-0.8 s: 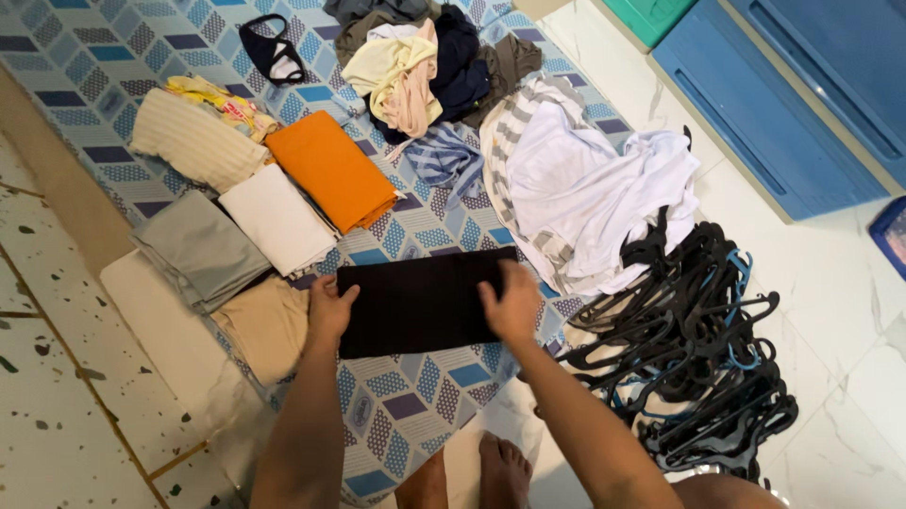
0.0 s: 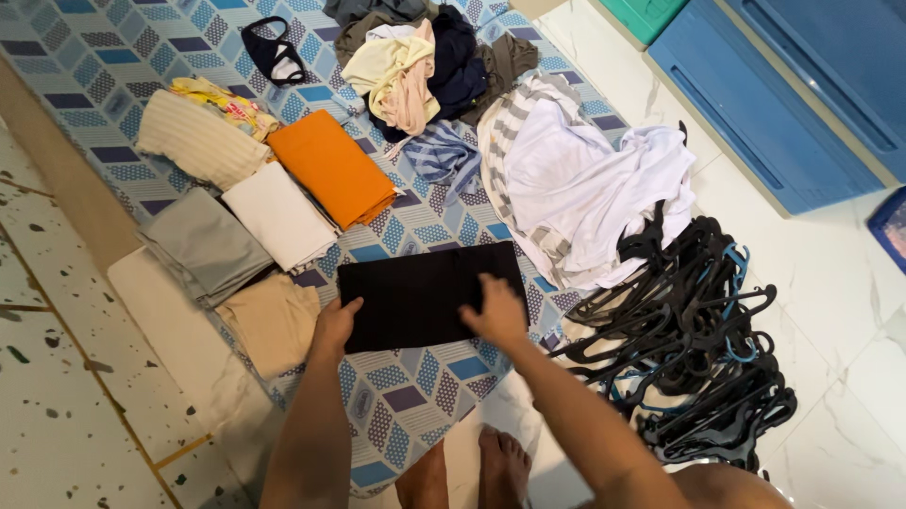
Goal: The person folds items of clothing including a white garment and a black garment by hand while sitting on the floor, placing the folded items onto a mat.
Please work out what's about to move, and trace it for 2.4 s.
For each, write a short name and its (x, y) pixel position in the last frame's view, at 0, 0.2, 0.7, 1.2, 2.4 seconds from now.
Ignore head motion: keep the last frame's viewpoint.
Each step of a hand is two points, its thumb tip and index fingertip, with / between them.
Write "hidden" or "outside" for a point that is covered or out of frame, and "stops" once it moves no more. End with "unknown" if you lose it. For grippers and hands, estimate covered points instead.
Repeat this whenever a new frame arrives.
black garment: (432, 297) (433, 297) (434, 294) (425, 295) (411, 306)
left hand: (360, 300)/(356, 295) (362, 299)/(352, 296) (358, 297)/(356, 295) (362, 297)/(353, 293) (371, 313)/(373, 311)
right hand: (465, 306)/(486, 272) (454, 317)/(477, 273) (467, 312)/(477, 271) (476, 288)/(499, 263) (408, 345)/(419, 292)

